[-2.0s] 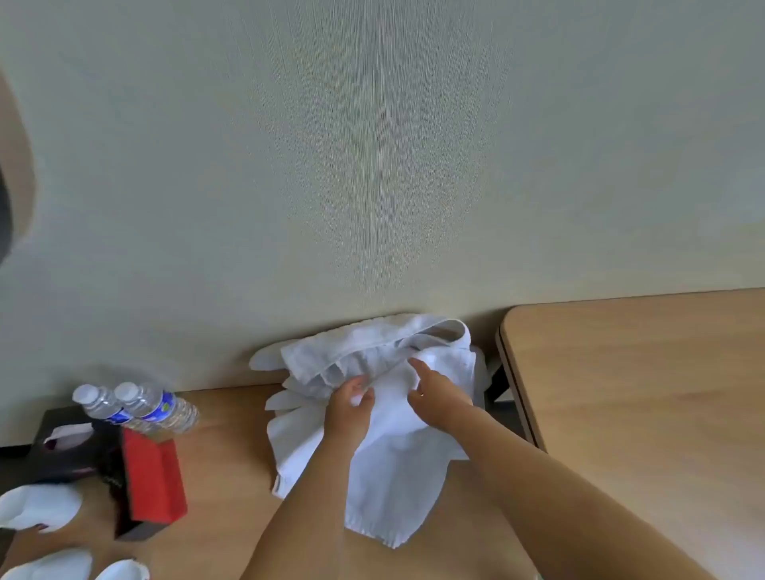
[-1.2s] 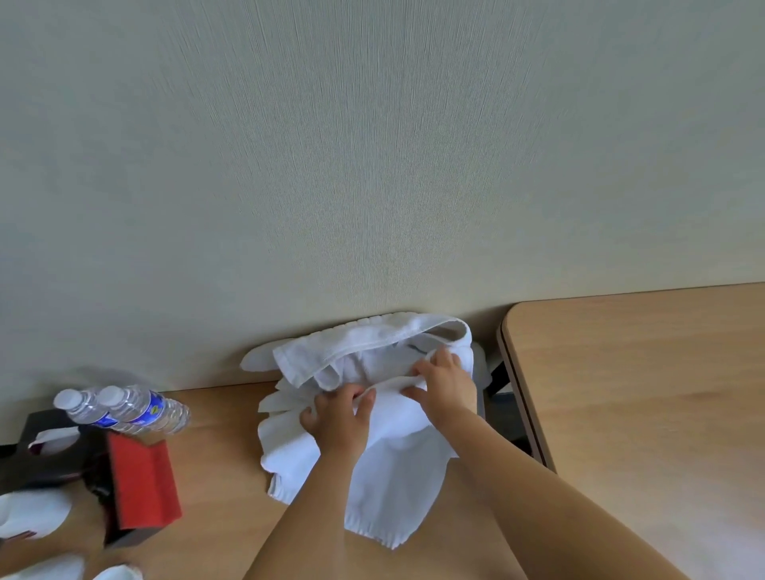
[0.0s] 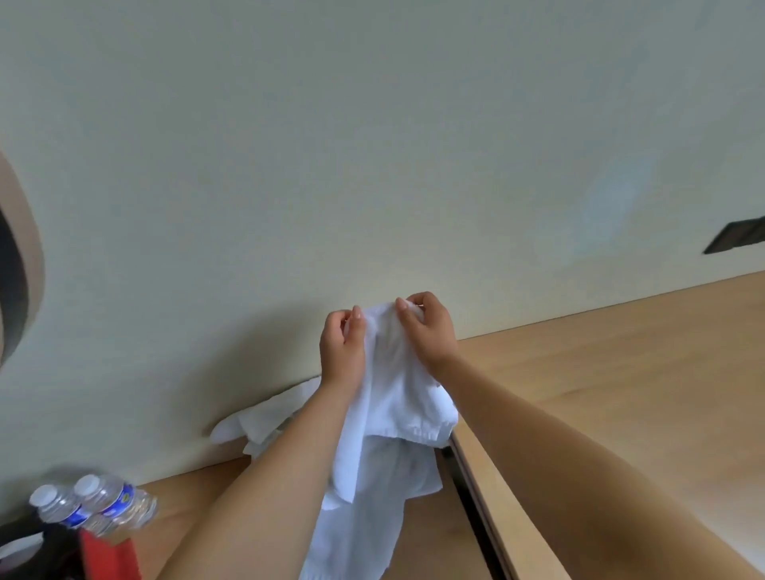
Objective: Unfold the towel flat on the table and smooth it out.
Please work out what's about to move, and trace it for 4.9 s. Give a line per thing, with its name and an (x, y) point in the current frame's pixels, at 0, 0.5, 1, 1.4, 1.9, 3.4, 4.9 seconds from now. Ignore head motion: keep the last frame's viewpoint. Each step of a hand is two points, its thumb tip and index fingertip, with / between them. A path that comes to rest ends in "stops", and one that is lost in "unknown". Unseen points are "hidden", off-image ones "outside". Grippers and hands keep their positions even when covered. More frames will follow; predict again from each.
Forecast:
white towel: (388, 385) (582, 342) outside outside outside (753, 361) outside
left hand: (356, 309)/(358, 323) (561, 253)/(554, 266) outside/(759, 349) outside outside (763, 364)/(732, 346) (740, 362)/(702, 354)
right hand: (399, 301)/(402, 309) (627, 256)/(625, 268) outside outside outside outside/(759, 350) outside/(752, 363)

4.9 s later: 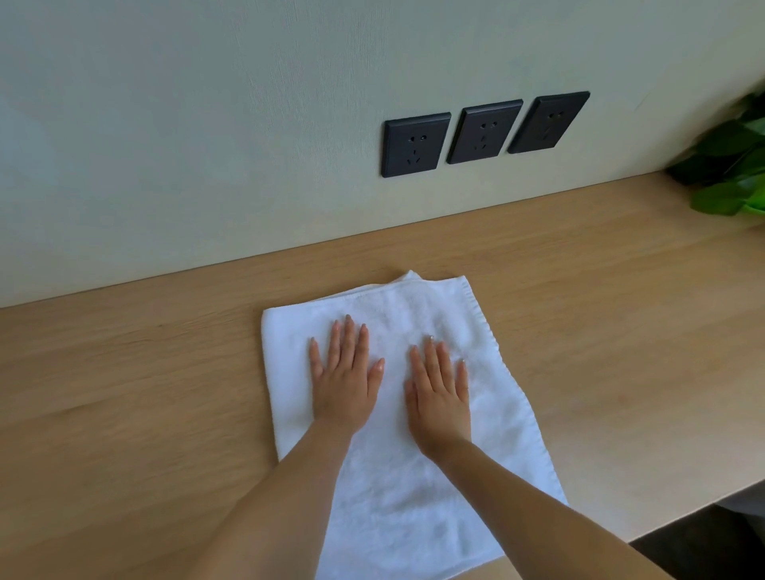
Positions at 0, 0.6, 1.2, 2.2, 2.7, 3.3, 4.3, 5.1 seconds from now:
white towel: (400, 425) (397, 419) (395, 420) (390, 416) (381, 422) (385, 402) (392, 393) (383, 397)
left hand: (378, 357)/(360, 334) (386, 316)/(378, 297) (378, 319)/(373, 292) (396, 317)/(396, 299) (355, 323)/(361, 307) (370, 296)/(367, 286) (352, 300)/(356, 306) (362, 332)/(350, 307)
right hand: (414, 380)/(417, 350) (399, 308)/(390, 287) (434, 307)/(444, 286) (437, 327)/(451, 298) (383, 405)/(383, 384) (443, 273)/(450, 274) (431, 271)/(431, 254) (364, 317)/(357, 293)

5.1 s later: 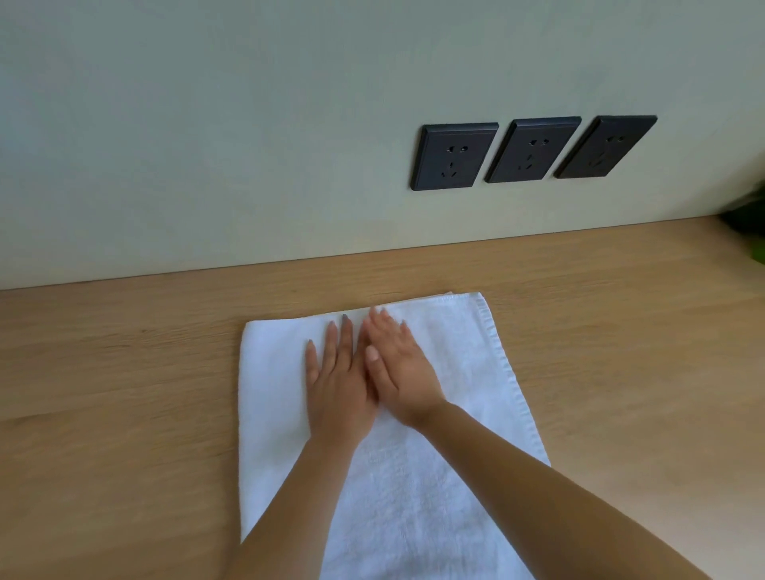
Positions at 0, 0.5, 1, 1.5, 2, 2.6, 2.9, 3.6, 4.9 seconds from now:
white towel: (385, 442) (387, 442) (389, 444) (388, 452) (388, 450) (377, 411) (377, 414) (383, 428) (365, 444)
left hand: (368, 362)/(357, 332) (364, 353)/(350, 330) (356, 356)/(351, 333) (302, 351)/(289, 317) (373, 428)/(362, 391) (367, 429)/(354, 391) (367, 433)/(351, 392) (291, 494)/(277, 449) (360, 434)/(352, 392)
right hand: (372, 345)/(367, 316) (440, 332)/(449, 296) (366, 357)/(368, 328) (370, 359)/(370, 323) (387, 417)/(395, 374) (401, 432)/(405, 387) (461, 426)/(470, 382) (387, 464)/(397, 412) (382, 435)/(381, 390)

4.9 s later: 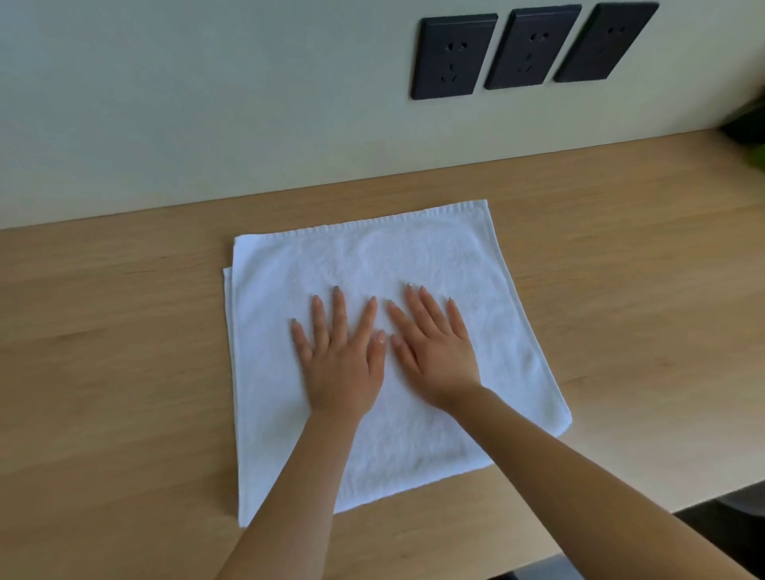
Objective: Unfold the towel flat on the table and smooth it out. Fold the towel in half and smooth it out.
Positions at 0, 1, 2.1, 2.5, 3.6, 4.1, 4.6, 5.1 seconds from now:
white towel: (382, 347) (406, 351) (431, 395) (424, 397) stops
left hand: (378, 335)/(367, 302) (465, 476)/(441, 391) (397, 334)/(384, 322) (400, 324)/(377, 330) (423, 368)/(402, 339) (426, 364)/(405, 338) (422, 361)/(399, 344) (371, 368)/(349, 341)
right hand: (397, 334)/(394, 298) (470, 474)/(438, 389) (478, 326)/(477, 311) (481, 304)/(495, 310) (494, 350)/(484, 311) (524, 339)/(517, 300) (455, 363)/(442, 329) (455, 363)/(444, 325)

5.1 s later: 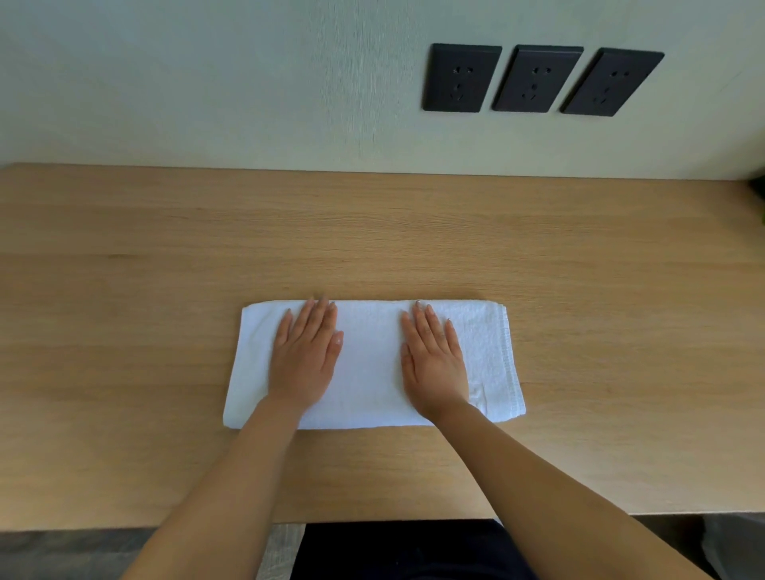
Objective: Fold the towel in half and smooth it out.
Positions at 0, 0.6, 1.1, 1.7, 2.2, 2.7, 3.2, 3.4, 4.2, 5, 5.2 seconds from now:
white towel: (374, 364) (374, 364) (377, 364) (376, 355) (389, 348) (494, 305) (665, 221) (687, 180) (624, 222) (612, 226) (612, 226)
left hand: (337, 330)/(328, 307) (314, 326)/(298, 301) (362, 400)/(377, 423) (363, 388)/(369, 395) (388, 364)/(380, 342) (509, 309)/(496, 283) (703, 211)/(672, 191) (720, 177)/(689, 156) (644, 230)/(624, 227) (629, 213)/(609, 201) (629, 213)/(609, 201)
right hand: (409, 343)/(410, 311) (412, 342)/(411, 312) (409, 401)/(392, 433) (398, 390)/(399, 391) (438, 353)/(422, 347) (569, 313)/(551, 295) (754, 221)/(718, 214) outside/(744, 173) (694, 231)/(693, 225) (655, 208)/(636, 193) (664, 209)/(653, 188)

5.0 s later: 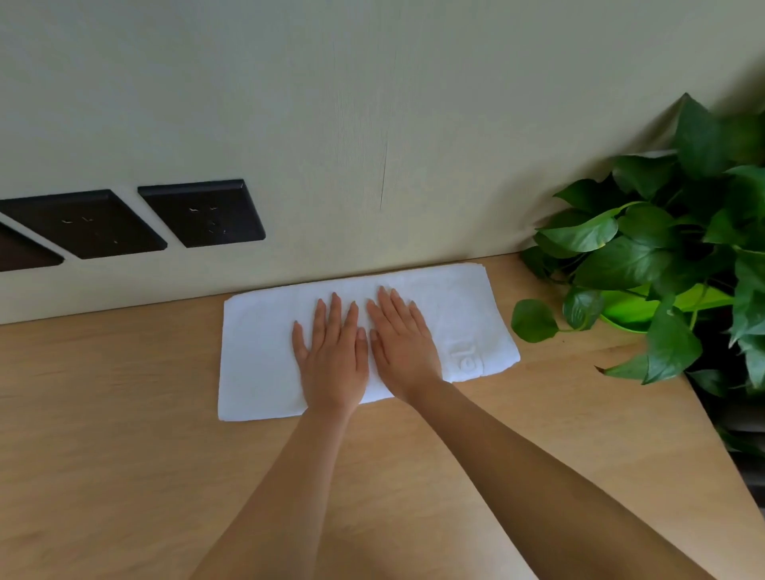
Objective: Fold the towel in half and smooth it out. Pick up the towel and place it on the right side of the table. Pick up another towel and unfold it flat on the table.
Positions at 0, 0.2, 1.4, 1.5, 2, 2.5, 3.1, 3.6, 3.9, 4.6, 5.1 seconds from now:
left hand: (356, 331)/(349, 308) (355, 331)/(348, 308) (293, 323)/(277, 289) (285, 323)/(268, 289) (306, 338)/(293, 309) (153, 455)/(155, 449) outside unknown
right hand: (376, 328)/(372, 297) (390, 324)/(391, 290) (383, 326)/(381, 294) (383, 326)/(381, 293) (374, 327)/(360, 298) (238, 426)/(246, 413) outside unknown

